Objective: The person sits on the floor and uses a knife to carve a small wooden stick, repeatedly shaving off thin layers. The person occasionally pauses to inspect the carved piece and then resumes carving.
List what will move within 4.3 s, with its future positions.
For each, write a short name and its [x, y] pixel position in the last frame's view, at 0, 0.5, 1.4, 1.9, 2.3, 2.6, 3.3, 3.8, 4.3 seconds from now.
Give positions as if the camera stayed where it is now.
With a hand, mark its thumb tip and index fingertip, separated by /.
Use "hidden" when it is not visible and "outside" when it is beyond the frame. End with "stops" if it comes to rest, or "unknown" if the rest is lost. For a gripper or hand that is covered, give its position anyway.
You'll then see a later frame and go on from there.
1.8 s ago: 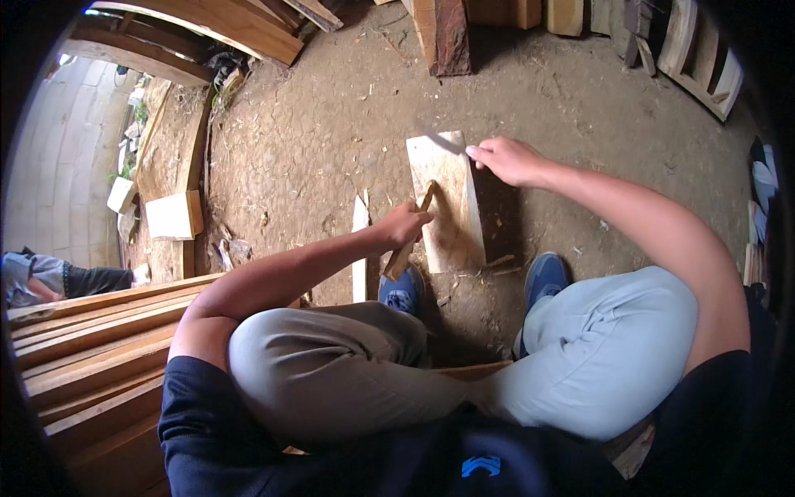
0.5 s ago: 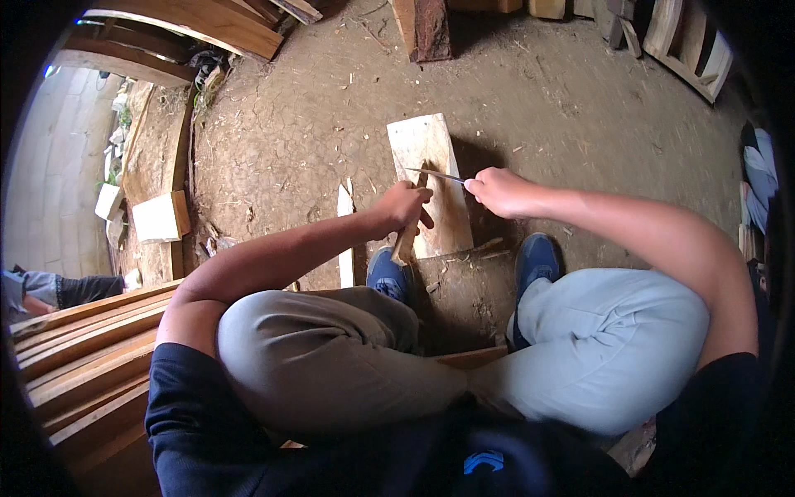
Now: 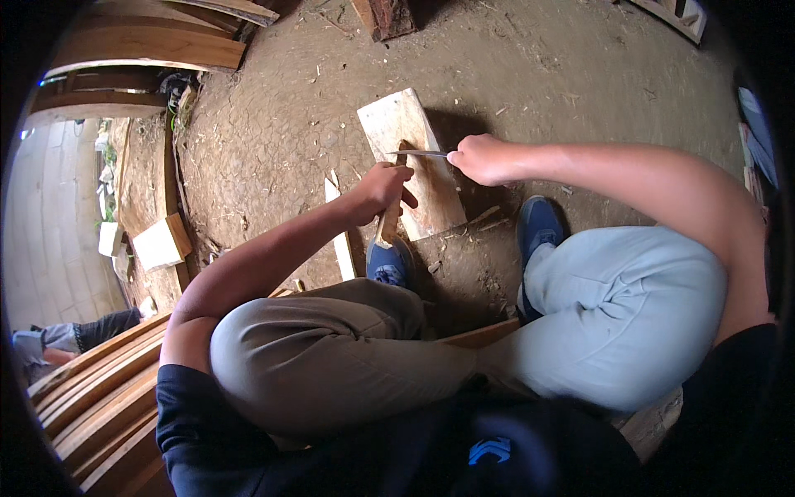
small knife: [429, 154] [428, 151] [433, 124] [438, 114] [442, 105] [468, 105] [416, 159] [428, 206] [423, 202]
carved wooden stick: [394, 199] [396, 197] [394, 193] [350, 176] [361, 168] [368, 181] [398, 233] [394, 240] [394, 243]
left hand: [413, 171]/[412, 183] [411, 173]/[405, 197] [413, 170]/[408, 186] [379, 174]/[369, 171] [379, 169]/[372, 160] [386, 161]/[374, 173] [403, 203]/[408, 209] [402, 210]/[404, 223] [402, 215]/[408, 224]
right hand: [456, 155]/[478, 172] [471, 170]/[471, 162] [458, 127]/[472, 122] [461, 122]/[470, 114] [468, 114]/[479, 107] [467, 113]/[483, 111] [436, 161]/[461, 172] [447, 216]/[464, 232] [440, 213]/[463, 228]

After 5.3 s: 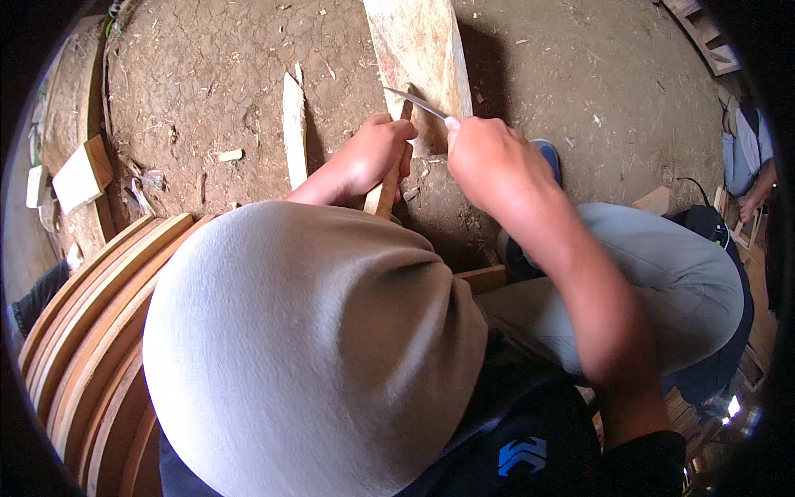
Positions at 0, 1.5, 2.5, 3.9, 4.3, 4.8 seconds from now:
carved wooden stick: [391, 165] [396, 141] [392, 149] stops
right hand: [459, 123]/[472, 148] [470, 134]/[473, 151] [456, 136]/[461, 158] [465, 141]/[468, 158] [465, 135]/[472, 159] [451, 128]/[454, 151]

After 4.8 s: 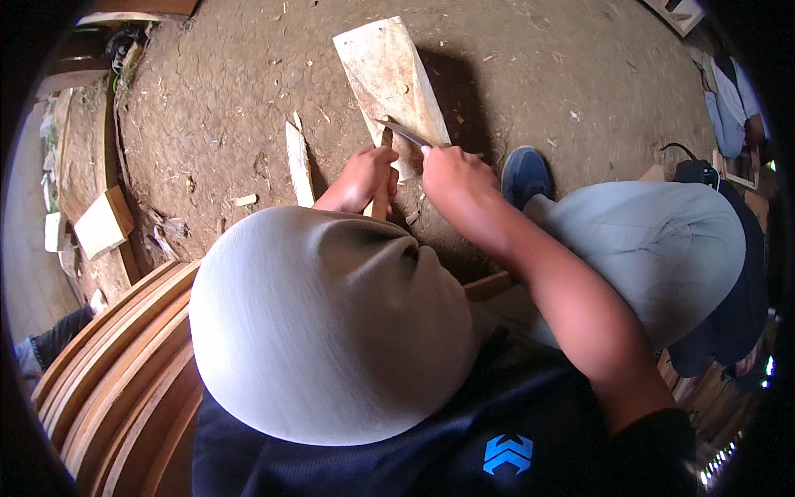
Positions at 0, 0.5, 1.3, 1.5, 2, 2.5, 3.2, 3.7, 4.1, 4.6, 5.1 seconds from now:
left hand: [393, 148]/[397, 161] [388, 149]/[392, 160] [388, 147]/[386, 159] [388, 148]/[386, 160] [391, 148]/[393, 162] [392, 153]/[392, 168] [395, 153]/[396, 166] [394, 157]/[387, 176] stops
right hand: [432, 151]/[440, 171] [421, 156]/[430, 167] [429, 151]/[438, 166] [432, 159]/[432, 167] [437, 145]/[441, 148] [434, 153]/[442, 151] [434, 153]/[443, 151] [442, 160]/[450, 150] [439, 163]/[443, 159] [448, 156]/[451, 154] [447, 165]/[450, 155]

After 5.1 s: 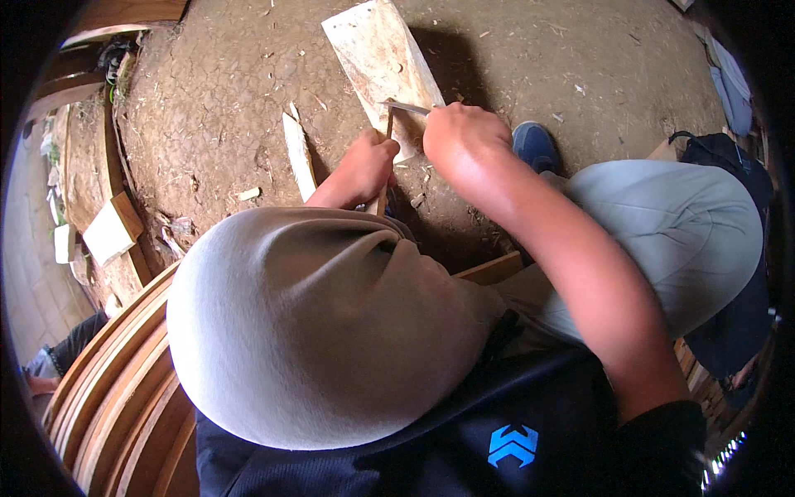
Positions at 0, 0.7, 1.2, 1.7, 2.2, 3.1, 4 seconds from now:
small knife: [415, 109] [427, 102] [419, 102] [408, 106] [414, 112] [414, 73] [403, 111]
left hand: [393, 145]/[389, 163] [400, 136]/[390, 153] [396, 131]/[387, 151] [393, 134]/[383, 154] [394, 133]/[387, 153] [389, 126]/[387, 143] [390, 138]/[387, 159]
right hand: [446, 143]/[450, 132] [458, 143]/[460, 132] [446, 137]/[453, 131] [448, 132]/[450, 130] [447, 130]/[452, 134] [443, 76]/[463, 93] [435, 120]/[450, 128]

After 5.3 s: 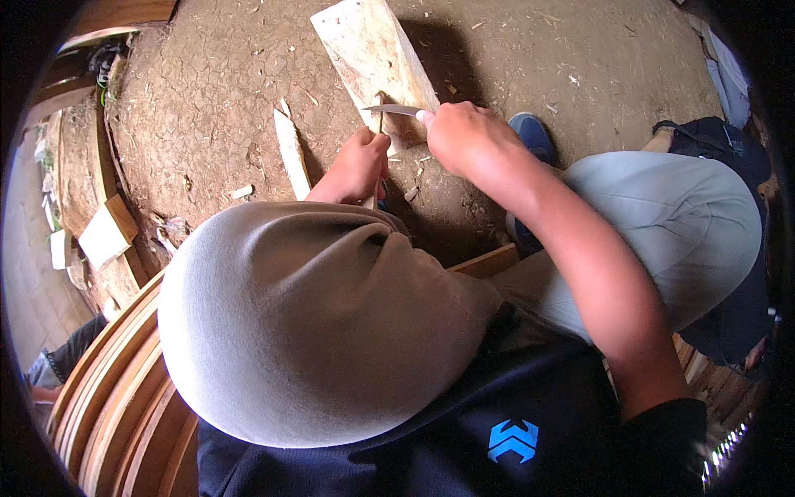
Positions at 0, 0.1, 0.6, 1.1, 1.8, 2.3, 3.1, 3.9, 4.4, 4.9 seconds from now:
small knife: [402, 109] [400, 109] [404, 102] [399, 108] [402, 103] [404, 93] [402, 118] stops
right hand: [430, 113]/[449, 128] [426, 114]/[444, 129] [427, 105]/[451, 121] [425, 113]/[442, 129] [427, 104]/[448, 118] [433, 113]/[441, 118] [432, 129]/[446, 140] [419, 134]/[431, 147] [424, 126]/[444, 145] [424, 132]/[441, 149]

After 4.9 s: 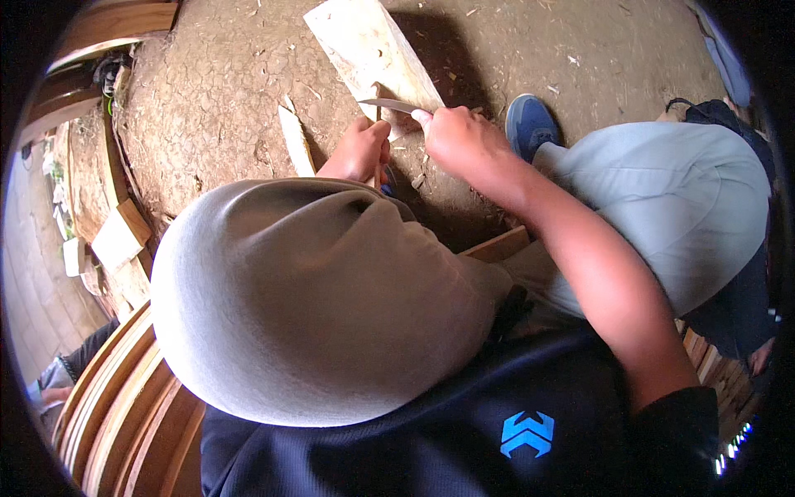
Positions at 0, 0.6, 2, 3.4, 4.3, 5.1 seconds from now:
small knife: [399, 106] [401, 80] [395, 106] [356, 18] [384, 43] [404, 14]
carved wooden stick: [378, 145] [373, 154] [375, 151] [234, 34] [277, 157] [274, 113]
left hand: [385, 124]/[386, 144] [383, 130]/[382, 153] [388, 126]/[389, 145] [251, 11]/[244, 14] [277, 133]/[268, 139] [282, 100]/[269, 106]
right hand: [424, 114]/[444, 132] [425, 83]/[445, 103] [419, 113]/[437, 137] [390, 17]/[381, 2] [416, 18]/[421, 16] outside

